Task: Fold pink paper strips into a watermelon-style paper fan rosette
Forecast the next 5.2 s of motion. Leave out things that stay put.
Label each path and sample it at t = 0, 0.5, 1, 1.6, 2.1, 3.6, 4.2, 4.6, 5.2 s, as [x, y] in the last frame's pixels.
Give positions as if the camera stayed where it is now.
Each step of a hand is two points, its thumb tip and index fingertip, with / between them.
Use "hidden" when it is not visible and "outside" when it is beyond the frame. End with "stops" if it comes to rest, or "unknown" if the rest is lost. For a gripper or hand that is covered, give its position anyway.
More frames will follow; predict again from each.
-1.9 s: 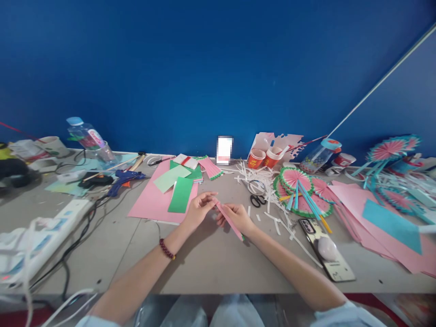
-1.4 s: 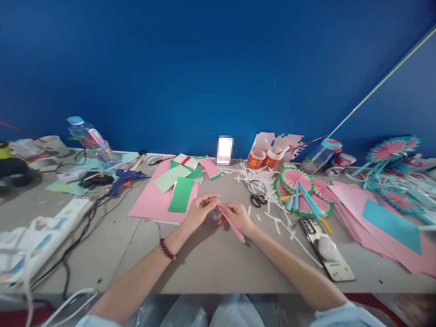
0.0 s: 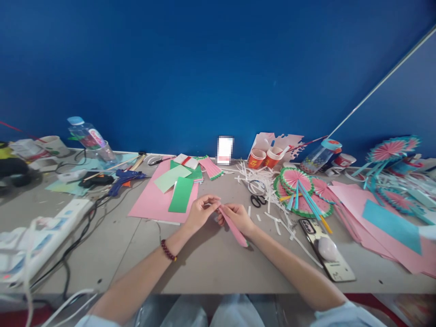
pleated pink paper strip with green ends: [232, 225] [224, 221] [225, 218] [212, 205] [210, 203] [213, 206] [207, 201] stops
pleated pink paper strip with green ends: [211, 168] [211, 168] [211, 168] [211, 168] [211, 168] [211, 168] [208, 166] [209, 163] [215, 192]
left hand: [219, 203]/[219, 200] [215, 198]/[214, 194] [213, 196]/[213, 194] [202, 187]/[201, 186] [200, 186]/[199, 185] [213, 196]/[211, 194] [206, 191]/[205, 190] stops
right hand: [221, 205]/[218, 215] [222, 207]/[213, 214] [219, 209]/[214, 216] [220, 212]/[213, 215] [219, 213]/[213, 218] [220, 207]/[217, 206] [209, 175]/[215, 166] [216, 170]/[215, 166] [225, 205]/[222, 194]

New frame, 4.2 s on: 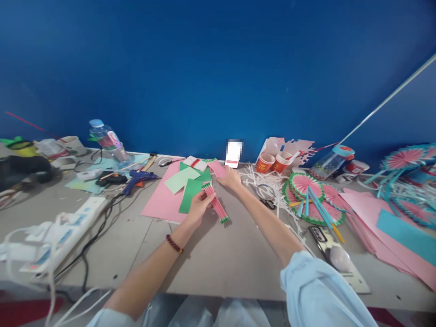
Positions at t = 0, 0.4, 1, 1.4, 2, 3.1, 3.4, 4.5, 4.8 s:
pleated pink paper strip with green ends: [216, 203] [216, 204] [219, 205] [221, 208] [223, 209] [225, 209] [224, 209] [226, 212] [226, 212]
pleated pink paper strip with green ends: [217, 169] [218, 166] [225, 194] [227, 195] [224, 196] [222, 195] [227, 192] [230, 203] [229, 204]
left hand: [216, 193]/[214, 192] [215, 192]/[214, 192] [217, 194]/[213, 193] [218, 196]/[213, 194] [219, 196]/[218, 196] [217, 195]/[216, 195] [219, 196]/[214, 190] [220, 205]/[222, 201] [219, 206]/[221, 203]
right hand: [218, 177]/[223, 168] [224, 173]/[223, 168] [234, 208]/[231, 197] [235, 208]/[233, 199] [232, 211]/[228, 205] [234, 212]/[227, 207] [239, 208]/[233, 200] [246, 204]/[235, 201] [247, 203]/[238, 202]

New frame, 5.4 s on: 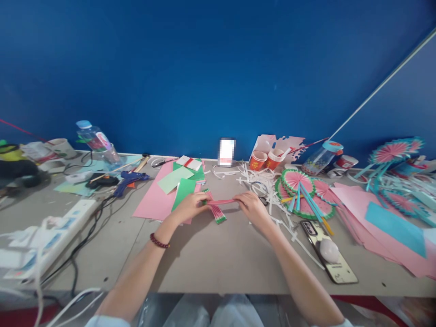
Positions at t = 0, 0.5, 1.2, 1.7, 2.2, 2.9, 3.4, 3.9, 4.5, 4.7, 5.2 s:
left hand: [213, 207]/[213, 204] [213, 218]/[214, 205] [208, 201]/[212, 197] [207, 185]/[211, 192] [202, 188]/[207, 196] [204, 189]/[206, 197] [205, 204]/[206, 207] [207, 211]/[205, 210] stops
right hand: [239, 201]/[232, 200] [239, 201]/[233, 201] [238, 201]/[232, 200] [233, 207]/[228, 207] [230, 213]/[223, 214] [222, 218]/[224, 214] [230, 216]/[229, 214] [229, 218]/[231, 215] [235, 213]/[233, 212] stops

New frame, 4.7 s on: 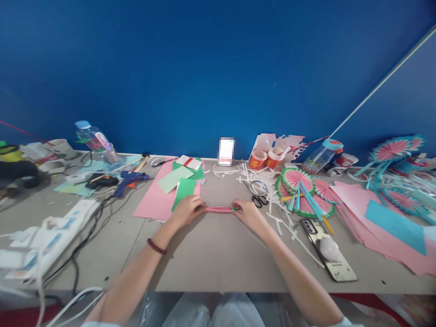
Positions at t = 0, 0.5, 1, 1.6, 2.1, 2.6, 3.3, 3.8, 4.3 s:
left hand: [208, 210]/[202, 210] [209, 210]/[202, 210] [208, 210]/[204, 209] [208, 208]/[206, 208] [208, 207]/[212, 208] [211, 210]/[217, 210] [208, 211]/[210, 195] [205, 205]/[208, 196] [204, 204]/[205, 192]
right hand: [236, 212]/[231, 208] [236, 212]/[231, 209] [235, 211]/[231, 210] [235, 209]/[232, 210] [235, 210]/[228, 206] [220, 214]/[221, 212] [224, 208]/[224, 211] stops

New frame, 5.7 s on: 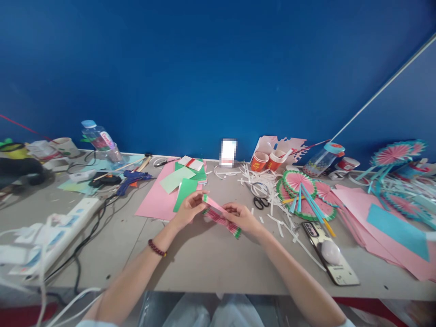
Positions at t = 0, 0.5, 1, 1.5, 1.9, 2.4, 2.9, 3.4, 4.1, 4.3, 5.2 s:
pleated pink paper strip with green ends: [217, 207] [217, 210] [214, 203] [217, 203] [221, 215] [231, 236] [224, 245] [226, 238] [232, 247] [233, 236] [230, 252]
white tape roll: [260, 190] [260, 190] [260, 190] [260, 189] [259, 181] [231, 201] [236, 199] [228, 193] [236, 197] [242, 192] [236, 202]
left hand: [207, 204]/[209, 194] [204, 198]/[205, 193] [202, 195]/[201, 191] [199, 195]/[199, 192] [209, 197]/[211, 189] [226, 208]/[227, 193] [228, 216]/[231, 205] [224, 210]/[225, 202] [227, 216]/[231, 206] [225, 211]/[224, 192] [229, 219]/[232, 207]
right hand: [223, 214]/[220, 212] [221, 217]/[216, 212] [226, 210]/[221, 203] [274, 196]/[264, 192] [261, 185]/[258, 185] [241, 206]/[229, 193] [245, 196]/[237, 191] [252, 190]/[250, 199] [247, 196]/[244, 195] [248, 200]/[248, 198] [246, 197]/[243, 193]

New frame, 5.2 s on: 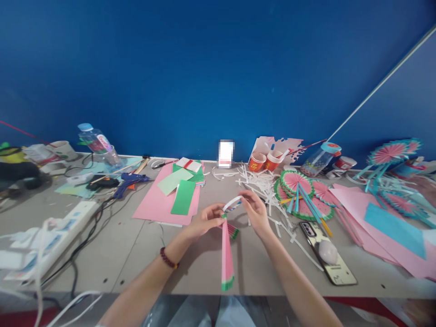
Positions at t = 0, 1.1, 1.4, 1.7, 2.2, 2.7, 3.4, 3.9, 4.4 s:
pleated pink paper strip with green ends: [227, 253] [234, 253] [234, 253] [235, 253] [234, 242] [235, 242] [235, 237] [235, 242] [233, 239]
left hand: [226, 220]/[229, 209] [230, 222]/[232, 209] [231, 222]/[233, 208] [232, 223]/[234, 208] [229, 217]/[228, 201] [230, 217]/[231, 205] [226, 213]/[224, 195] [227, 216]/[230, 204] [225, 213]/[226, 200]
right hand: [243, 198]/[241, 195] [231, 209]/[228, 199] [231, 208]/[229, 205] [233, 208]/[230, 206] [233, 207]/[231, 200] [231, 208]/[229, 201] [232, 205]/[229, 211] [233, 209]/[227, 207] [233, 205]/[234, 205]

